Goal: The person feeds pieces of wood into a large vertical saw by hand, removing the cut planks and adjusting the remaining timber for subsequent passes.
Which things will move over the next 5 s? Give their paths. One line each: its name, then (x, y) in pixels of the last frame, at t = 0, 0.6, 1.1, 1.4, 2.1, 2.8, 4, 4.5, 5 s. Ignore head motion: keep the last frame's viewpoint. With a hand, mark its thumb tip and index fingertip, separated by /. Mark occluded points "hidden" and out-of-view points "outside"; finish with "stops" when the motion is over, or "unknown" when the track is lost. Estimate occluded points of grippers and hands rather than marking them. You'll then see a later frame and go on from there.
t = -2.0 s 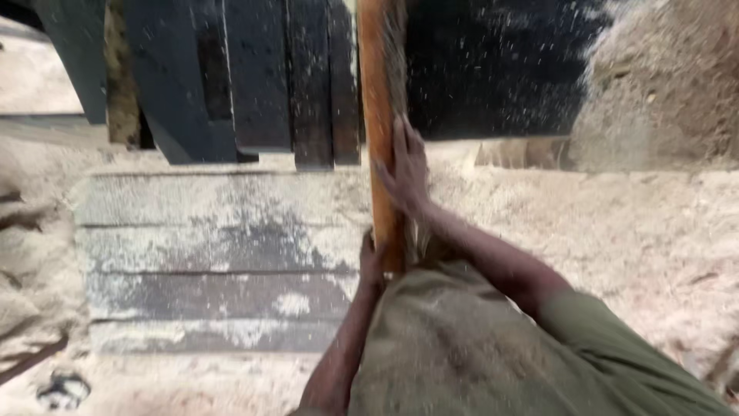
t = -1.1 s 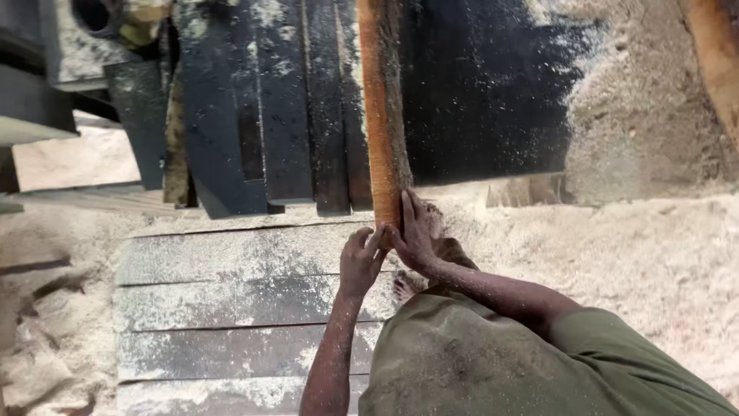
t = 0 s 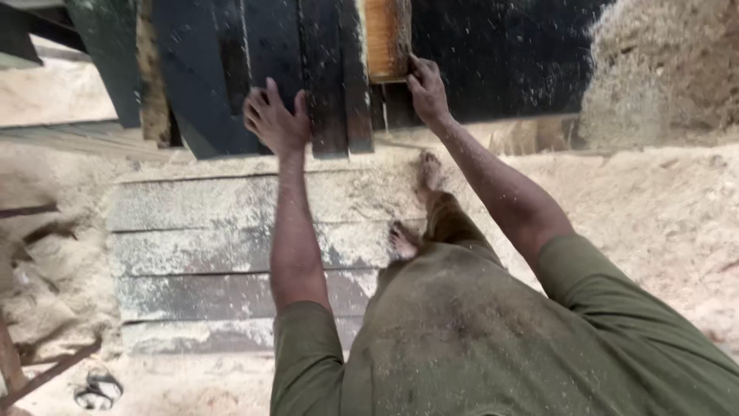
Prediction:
narrow bark-edged wood plank: (388, 40) outside outside outside (436, 112) (383, 64) (377, 4) outside hidden
left hand: (304, 82)/(265, 69) (307, 85)/(272, 73) (302, 81)/(271, 81) (302, 81)/(269, 80) (443, 214)/(427, 204) (393, 139)/(383, 126) (376, 59)/(369, 42) (385, 271)/(365, 261) (443, 197)/(427, 187)
right hand: (405, 67)/(405, 38) (477, 84)/(485, 48) (487, 57)/(496, 26) outside (421, 165)/(444, 120) (356, 52)/outside (379, 8)/outside (592, 83)/(640, 43) outside

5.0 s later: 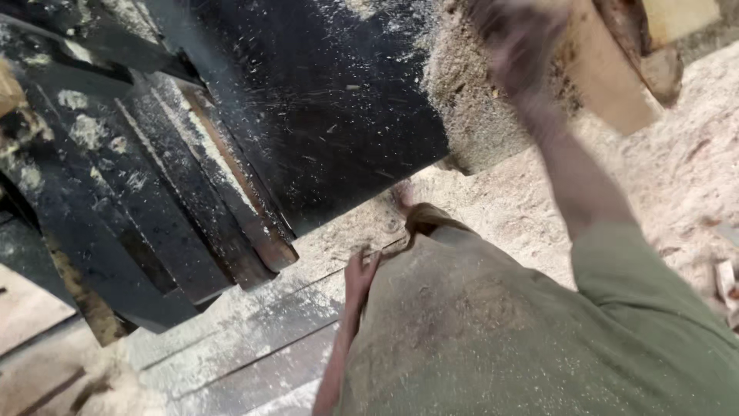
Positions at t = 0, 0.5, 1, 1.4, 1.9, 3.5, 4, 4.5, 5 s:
wide thick orange timber slab: hidden (476, 5) (476, 5) outside outside (387, 155) (353, 121) (362, 73) (383, 89)
left hand: (380, 254)/(367, 245) (448, 93)/(420, 77) (466, 41)/(448, 37) (465, 38)/(433, 29) (439, 15)/(415, 25) (349, 284)/(356, 285) (216, 286)/(208, 285) unknown
right hand: (479, 31)/outside (485, 40)/outside (480, 8)/outside (489, 5)/outside (468, 17)/(502, 2) (394, 194)/(405, 145) (382, 190)/(398, 142) (400, 171)/(413, 143) (409, 169)/(429, 149)

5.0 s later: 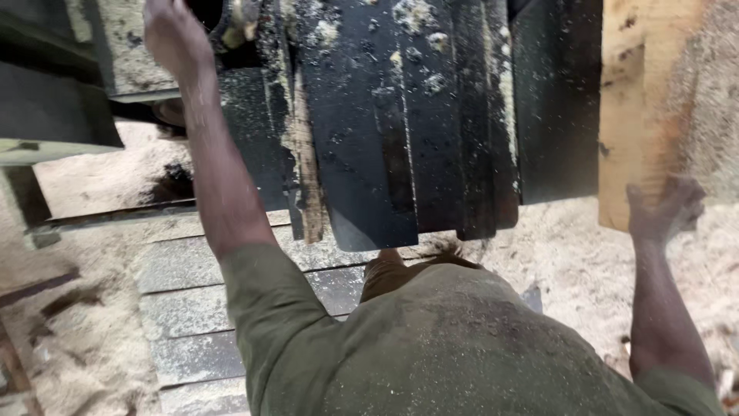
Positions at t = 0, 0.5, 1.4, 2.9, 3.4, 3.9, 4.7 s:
wide thick orange timber slab: (649, 110) (645, 120) (648, 109) (648, 112) (646, 111) (650, 138) (648, 156)
stick-handled oil brush: hidden (198, 42) (526, 108) outside (303, 64) (264, 56) (188, 42)
left hand: outside (188, 47)/(181, 45) (537, 131)/(544, 144) outside (338, 73)/(325, 63) unknown
right hand: (633, 190)/(680, 179) (619, 185)/(669, 166) (613, 175)/(650, 175) (615, 173)/(656, 168) (615, 172)/(681, 154) (633, 190)/(684, 175) (632, 197)/(675, 182)

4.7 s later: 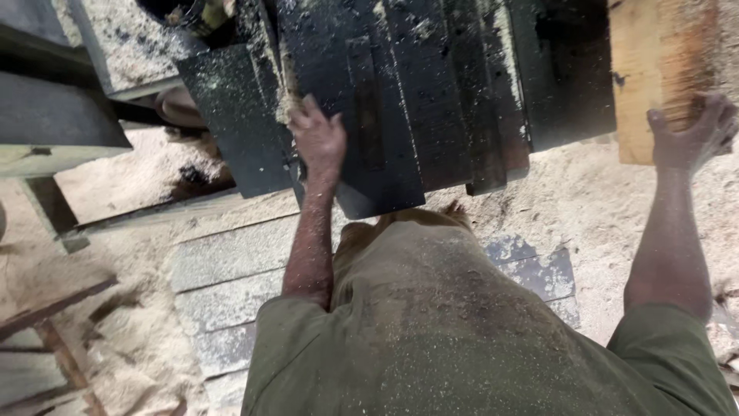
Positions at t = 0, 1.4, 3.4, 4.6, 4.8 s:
wide thick orange timber slab: (667, 69) (661, 65) (658, 3) (678, 10) (682, 11)
flat dark metal strip: (366, 104) outside hidden (305, 64) hidden
left hand: (345, 112)/(305, 91) outside outside (309, 123)/(311, 106) (204, 160)/(191, 140)
right hand: (653, 119)/(701, 93) (650, 120)/(699, 98) (625, 102)/(676, 88) unknown

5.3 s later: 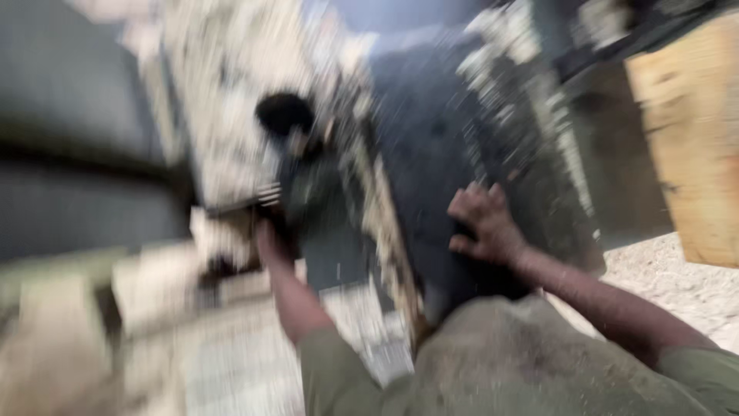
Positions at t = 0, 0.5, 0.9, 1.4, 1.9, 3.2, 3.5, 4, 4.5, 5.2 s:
wide thick orange timber slab: (695, 150) (695, 150) (695, 150) (695, 150) outside outside outside outside outside outside
flat dark metal strip: hidden hidden (239, 252) (403, 194) (374, 220) stops
left hand: (258, 214)/(269, 217) (260, 207)/(272, 218) (266, 251)/(256, 260) (427, 229)/(393, 210) (526, 258)/(498, 241) (641, 274)/(608, 264) (652, 237)/(604, 231) (652, 249)/(609, 237) (657, 250)/(603, 231) (650, 255)/(630, 256)
right hand: (452, 244)/(452, 208) (448, 240)/(449, 207) (445, 240)/(446, 206) (465, 257)/(457, 224) (703, 202)/(734, 170) (693, 185)/(689, 168) (681, 194)/(684, 172) (682, 207)/(689, 182) (668, 205)/(679, 175) (705, 206)/(720, 170)

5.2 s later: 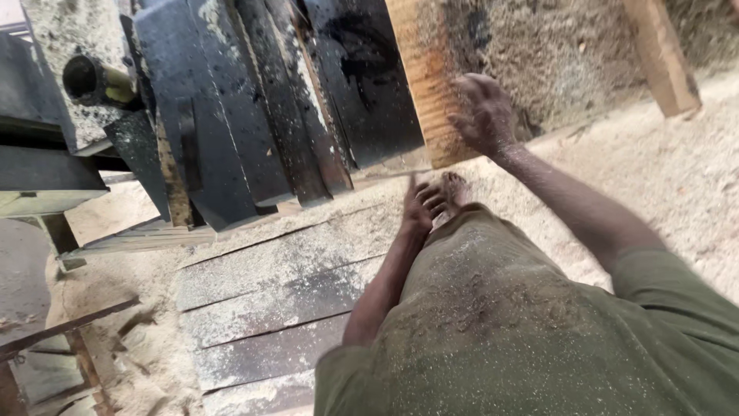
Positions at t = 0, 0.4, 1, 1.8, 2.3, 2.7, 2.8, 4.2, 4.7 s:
wide thick orange timber slab: (439, 72) (457, 96) (457, 96) (424, 17) (406, 100) (373, 194) (362, 200) (335, 114) (337, 117)
left hand: (414, 165)/(429, 172) (328, 202)/(326, 200) (424, 163)/(418, 159) (441, 160)/(427, 164) (436, 187)/(423, 176) (423, 269)/(409, 251) (405, 267)/(398, 252) (361, 200)/(343, 191) (358, 195)/(339, 186)

